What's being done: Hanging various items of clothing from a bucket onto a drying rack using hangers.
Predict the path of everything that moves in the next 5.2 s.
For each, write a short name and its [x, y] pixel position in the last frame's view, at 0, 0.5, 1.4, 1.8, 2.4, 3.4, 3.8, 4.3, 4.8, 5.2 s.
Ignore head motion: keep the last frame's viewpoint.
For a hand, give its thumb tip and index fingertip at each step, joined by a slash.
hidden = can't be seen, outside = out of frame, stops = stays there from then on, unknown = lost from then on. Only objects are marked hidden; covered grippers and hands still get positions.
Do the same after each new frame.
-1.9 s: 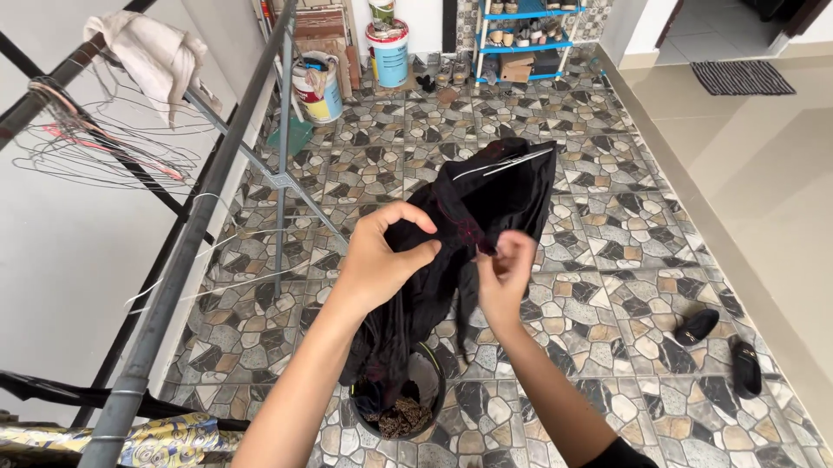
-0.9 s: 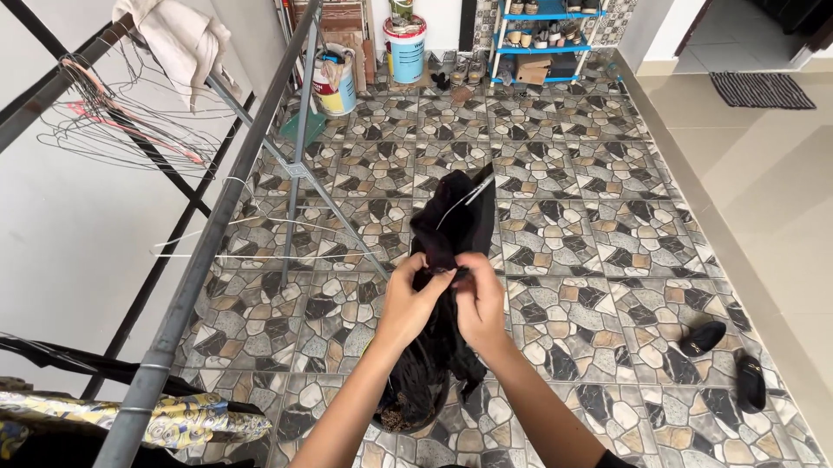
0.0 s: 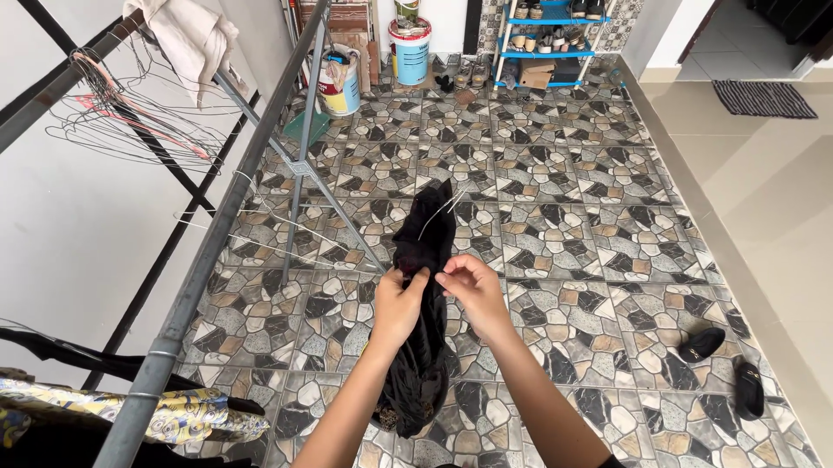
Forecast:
black shirt with maroon trim: [416, 312] [417, 313] [428, 318] [427, 320] [428, 331] [405, 319] [405, 322] stops
silver wire hanger: [442, 211] [449, 218] [466, 235] [462, 234] [461, 243] [429, 220] [432, 223] [443, 236] [440, 227] [455, 245]
left hand: [423, 270]/[423, 274] [421, 284]/[413, 279] [430, 292]/[426, 294] [432, 293]/[436, 291] [430, 297]/[422, 293] [411, 281]/[407, 281] [410, 279]/[401, 280] [409, 280]/[404, 278] [408, 287]/[404, 281] [408, 297]/[404, 281]
right hand: [440, 277]/[446, 273] [450, 280]/[449, 269] [438, 297]/[442, 289] [450, 292]/[448, 287] [444, 295]/[443, 289] [417, 292]/[417, 275] [418, 284]/[416, 275] [422, 293]/[417, 284] stops

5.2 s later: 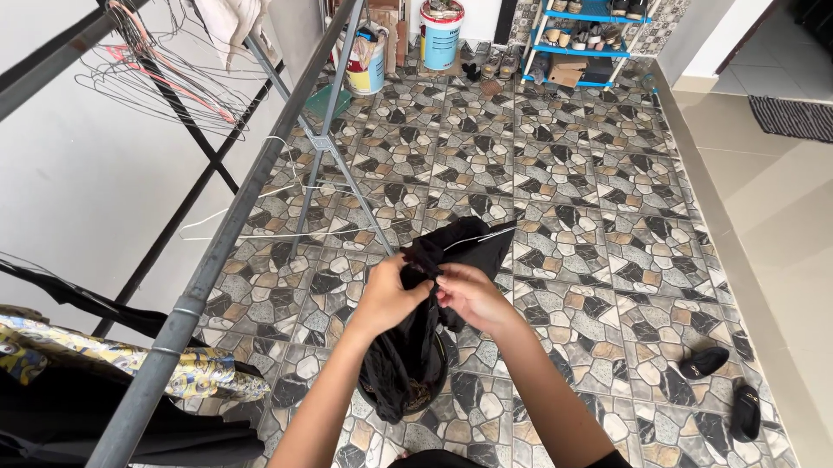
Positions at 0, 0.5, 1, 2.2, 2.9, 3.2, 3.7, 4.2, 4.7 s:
black shirt with maroon trim: [419, 315] [450, 304] [486, 313] [491, 295] [519, 307] [485, 307] [485, 293] [473, 277] [439, 303]
silver wire hanger: [479, 238] [480, 244] [530, 247] [495, 224] [492, 253] [493, 233] [476, 273] [443, 197] [474, 231]
left hand: [428, 284]/[424, 268] [422, 261]/[427, 255] [382, 249]/[390, 243] [452, 231]/[437, 233] [424, 253]/[404, 251] [434, 232]/[417, 236] [434, 262]/[420, 255] [385, 205]/[368, 212] [408, 254]/[391, 263]
right hand: [442, 279]/[434, 274] [506, 236]/[500, 251] [555, 208]/[541, 226] [622, 232]/[616, 214] [686, 212]/[680, 203] [649, 223]/[650, 225] [592, 235]/[594, 235] [602, 242]/[610, 249] [523, 255]/[545, 269]

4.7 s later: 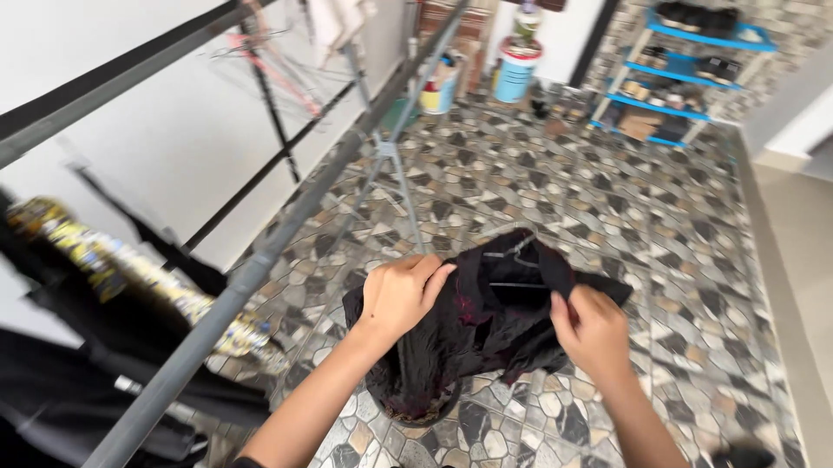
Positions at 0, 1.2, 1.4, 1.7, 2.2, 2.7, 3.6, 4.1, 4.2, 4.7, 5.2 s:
black shirt with maroon trim: [475, 319] [310, 255] [243, 206] [213, 198] [286, 261] stops
silver wire hanger: [515, 260] [246, 171] [174, 128] [152, 140] [145, 146] stops
white wire hanger: [353, 195] [353, 195] [353, 195] [353, 195] [353, 195] [341, 183] hidden hidden hidden hidden [416, 406]
small dark garment: hidden hidden hidden hidden hidden hidden [413, 338] [413, 338] [411, 335] [433, 317] [441, 307]
left hand: [450, 268]/[432, 273] [238, 359]/[205, 344] [220, 341]/[189, 325] [223, 327]/[195, 309] [271, 286]/[249, 264] [335, 264]/[318, 245] [419, 322]/[414, 307] [414, 390]/[419, 364] [415, 387]/[420, 360] [435, 339]/[426, 339] [436, 356]/[435, 354]
right hand: [561, 292]/[582, 311] [298, 200]/[302, 205] [223, 163]/[230, 170] [202, 186]/[209, 188] [361, 224]/[375, 208] [365, 168]/[367, 173] [488, 323]/[483, 311] [474, 347]/[469, 340] [469, 353]/[464, 346] [420, 382]/[447, 360] [443, 396]/[453, 390]

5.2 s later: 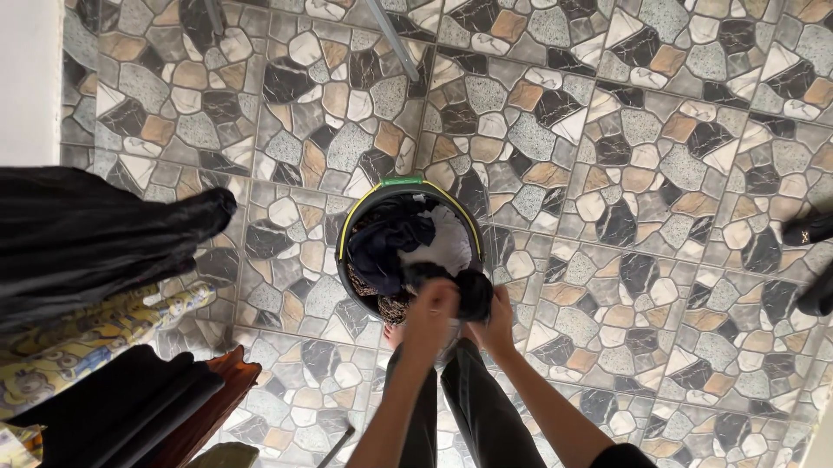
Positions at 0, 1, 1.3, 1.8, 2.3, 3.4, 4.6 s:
white wire hanger: [436, 364] [455, 317] [443, 314] [447, 313] hidden [458, 280] outside
white collared shirt: [446, 241] [445, 228] [439, 251] [407, 281] [469, 404] outside outside
small dark garment: [458, 289] outside stops
left hand: [454, 297]/[450, 287] [450, 254]/[434, 220] [443, 267]/[424, 240] [397, 303]/[386, 283] outside/[308, 348] outside unknown
right hand: [468, 305]/[480, 295] [439, 307]/[485, 282] [428, 304]/[481, 278] [457, 296]/[481, 270] [633, 341]/[545, 313] outside unknown

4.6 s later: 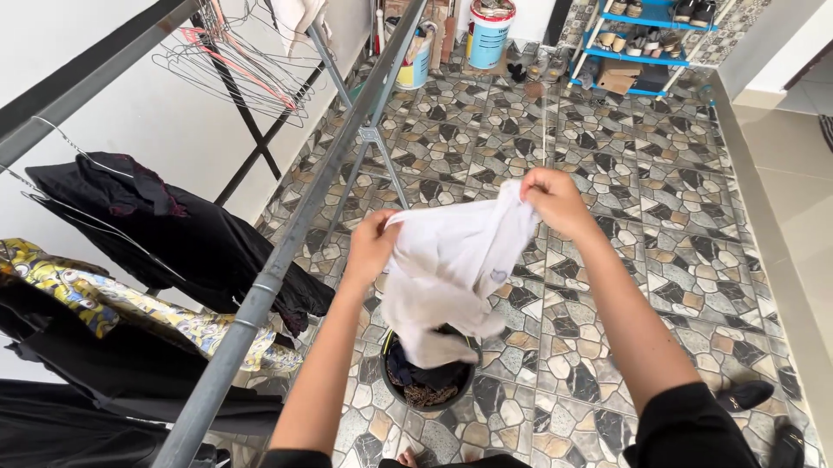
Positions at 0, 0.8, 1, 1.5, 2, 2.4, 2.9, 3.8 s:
white wire hanger: [543, 149] [542, 220] [509, 275] [525, 295] [471, 276] [500, 270] [524, 290] [484, 249]
white collared shirt: [449, 266] [395, 287] [405, 278] [414, 272] [404, 297] [414, 262] [435, 286] [434, 293]
left hand: [397, 223]/[399, 215] [397, 214]/[394, 205] [389, 202]/[391, 215] [390, 202]/[398, 201] [424, 251]/[425, 241] [474, 315]/[465, 277] [482, 262]/[458, 253] [453, 249]/[418, 248]
right hand: [525, 193]/[522, 195] [519, 253]/[520, 242] [500, 280]/[499, 266] [499, 269]/[493, 253] [496, 281]/[483, 292] [497, 247]/[496, 256] [508, 272]/[495, 278] [500, 282]/[514, 257]

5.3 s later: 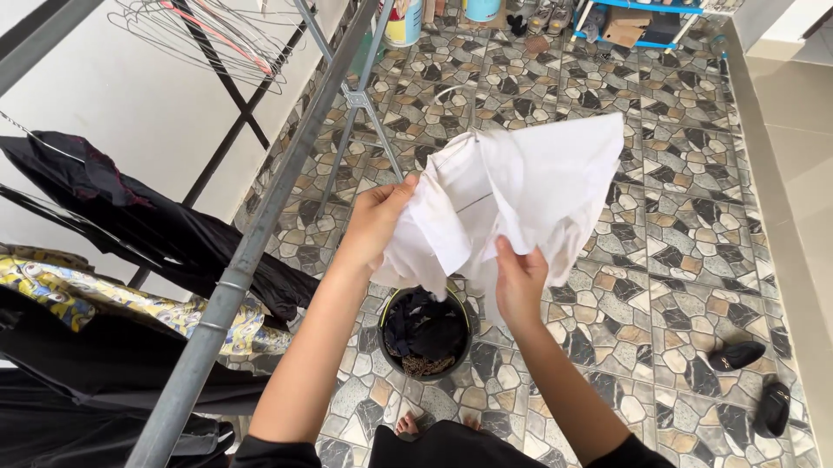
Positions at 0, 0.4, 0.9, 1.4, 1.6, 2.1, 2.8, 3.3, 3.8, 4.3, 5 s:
white wire hanger: [471, 162] [487, 152] [477, 200] [468, 186] [471, 191] [466, 193] [456, 199] [447, 196] [394, 192] [297, 205] [199, 237]
white collared shirt: [501, 202] [466, 230] [460, 252] [470, 254] [466, 255] [454, 248] [449, 259] [439, 250] [409, 267] [335, 305] [229, 290]
left hand: [410, 179]/[421, 199] [423, 200]/[416, 179] [430, 226]/[419, 205] [439, 267]/[444, 268] [467, 269]/[459, 258] [448, 269]/[449, 260] [446, 250]/[438, 252] [442, 250]/[433, 242] [391, 241]/[395, 244] [322, 260]/[322, 263] [259, 294]/[249, 296]
right hand: [499, 248]/[508, 231] [521, 253]/[520, 241] [449, 277]/[455, 254] [458, 274]/[467, 257] [462, 283]/[472, 256] [479, 259]/[473, 250] [463, 260]/[453, 251] [452, 259]/[453, 254] [437, 232]/[438, 225] [325, 258]/[328, 249] [273, 290]/[268, 290]

